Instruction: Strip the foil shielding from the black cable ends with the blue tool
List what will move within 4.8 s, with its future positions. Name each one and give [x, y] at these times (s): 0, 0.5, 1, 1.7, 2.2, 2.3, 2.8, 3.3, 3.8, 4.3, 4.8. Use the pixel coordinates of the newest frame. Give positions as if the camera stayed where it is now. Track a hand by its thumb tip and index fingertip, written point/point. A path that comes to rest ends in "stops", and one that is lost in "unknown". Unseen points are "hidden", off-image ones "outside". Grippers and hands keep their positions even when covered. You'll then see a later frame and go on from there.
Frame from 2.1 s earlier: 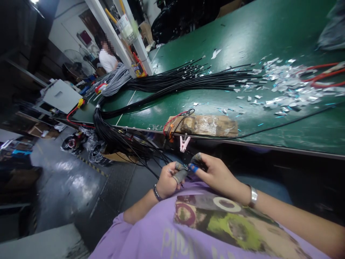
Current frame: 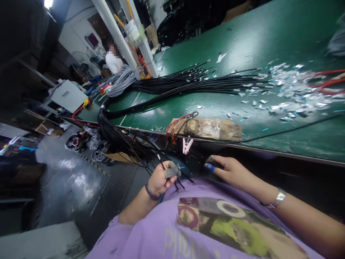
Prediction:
black cable: [161, 163] [167, 166] [171, 166] [168, 161] [170, 163] [172, 164] [168, 163] [169, 163] [171, 164] stops
black snips: hidden hidden hidden hidden hidden hidden [200, 161] [202, 167] [202, 170] [203, 170] [205, 167]
left hand: [180, 169]/[175, 172] [195, 183]/[184, 182] [193, 172]/[184, 176] [186, 168]/[180, 173] [186, 168]/[181, 173] [188, 170]/[182, 173] [185, 167]/[179, 172] [186, 169]/[180, 172] [187, 171]/[183, 175] stops
right hand: [206, 165]/[210, 172] [199, 183]/[200, 186] [194, 175]/[202, 177] [200, 164]/[205, 169] [189, 166]/[194, 169] [186, 167]/[194, 169] [186, 164]/[191, 166] [186, 165]/[192, 167] [189, 167]/[194, 170] [186, 164]/[193, 171] [189, 166]/[192, 164]

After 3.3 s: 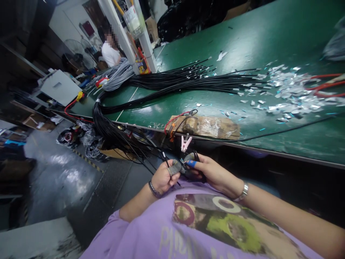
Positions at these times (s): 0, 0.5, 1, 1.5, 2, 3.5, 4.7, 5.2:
right hand: [184, 162]/[190, 164] [186, 163]/[191, 167] [184, 161]/[190, 168] [187, 163]/[189, 161] [189, 168]/[189, 161] [187, 162]/[189, 160] [191, 167]/[187, 161] [186, 161]/[186, 165]

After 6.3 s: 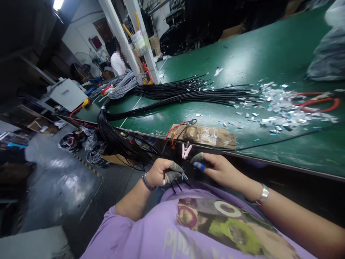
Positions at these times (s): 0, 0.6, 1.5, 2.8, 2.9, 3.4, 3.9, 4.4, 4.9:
black cable: [160, 160] [157, 154] [161, 153] [156, 161] [155, 159] [160, 155] [158, 161] [160, 167] [158, 167]
black snips: hidden [198, 157] [196, 157] [202, 160] [200, 161] [194, 157] [199, 166] hidden hidden
left hand: [183, 175]/[182, 176] [178, 161]/[177, 162] [185, 160]/[180, 163] [180, 173]/[180, 174] [178, 168]/[179, 169] [184, 162]/[182, 164] [179, 165]/[179, 168] [180, 171]/[182, 173] [176, 167]/[177, 173]
right hand: [194, 165]/[194, 168] [190, 146]/[190, 158] [186, 144]/[190, 156] [188, 150]/[194, 161] [189, 144]/[190, 158] [185, 144]/[188, 155] [188, 157]/[188, 165] [180, 172]/[187, 176] [186, 168]/[188, 171]

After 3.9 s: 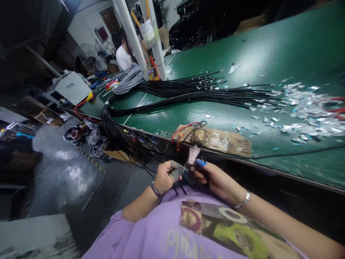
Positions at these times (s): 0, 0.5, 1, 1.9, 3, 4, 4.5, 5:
black cable: [162, 163] [163, 168] [162, 167] [163, 166] hidden hidden [113, 125] [148, 103]
black snips: [205, 171] hidden hidden [202, 172] [202, 162] [209, 176] hidden hidden
left hand: [184, 169]/[183, 172] [185, 175]/[187, 177] [181, 171]/[181, 176] [183, 175]/[180, 178] [187, 164]/[185, 170] [187, 178]/[184, 182] [129, 114]/[131, 115] [202, 81]/[199, 69]
right hand: [195, 161]/[193, 169] [185, 177]/[192, 181] [192, 173]/[193, 176] [190, 175]/[198, 178] [194, 148]/[195, 161] [203, 158]/[196, 170] [210, 175]/[212, 181] [222, 184]/[222, 189]

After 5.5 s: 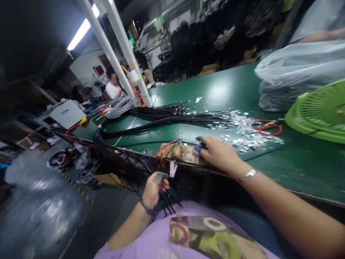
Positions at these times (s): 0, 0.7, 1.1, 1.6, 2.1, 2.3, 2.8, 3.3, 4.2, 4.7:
pink clip half: [174, 170] [174, 170] [175, 171] [176, 170] [170, 195] [182, 195] [200, 198] [199, 197] [226, 163] [233, 163]
pink clip half: [171, 169] [170, 168] [171, 168] [171, 166] [165, 191] [177, 190] [190, 184] [192, 190] [203, 195] [196, 197]
left hand: [163, 172]/[164, 176] [178, 166]/[177, 185] [176, 167]/[176, 184] [175, 171]/[174, 189] [170, 194]/[165, 212] [185, 199]/[179, 213] [191, 183]/[194, 206] [189, 180]/[197, 205] [199, 189]/[192, 212] [197, 190]/[188, 213]
right hand: [199, 150]/[197, 145] [168, 157]/[167, 155] [169, 157]/[167, 155] [168, 158]/[167, 156] [175, 168]/[170, 160] [187, 198]/[179, 192] [203, 195]/[203, 197] [202, 193]/[202, 196] [231, 164]/[229, 165] [204, 202]/[199, 203]

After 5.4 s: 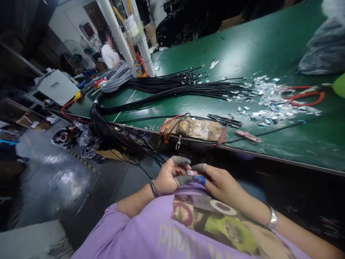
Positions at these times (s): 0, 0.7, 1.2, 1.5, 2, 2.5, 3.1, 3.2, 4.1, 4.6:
pink clip half: [191, 173] [190, 185] [191, 174] [187, 173] [190, 169] [186, 173] [186, 171] [184, 173] [187, 173] [189, 173]
left hand: [195, 180]/[187, 163] [195, 195]/[190, 180] [185, 169]/[184, 172] [182, 164]/[185, 165] [182, 163]/[185, 164] [183, 164]/[186, 164] [170, 158]/[176, 153] [164, 156]/[176, 152] [172, 148]/[197, 151] [177, 155]/[182, 156]
right hand: [194, 174]/[193, 178] [191, 184]/[199, 194] [192, 173]/[200, 185] [187, 171]/[199, 184] [189, 170]/[195, 180] [191, 174]/[191, 179] [190, 172]/[190, 177] [187, 174]/[187, 179] [192, 180]/[194, 189] [195, 174]/[190, 176]

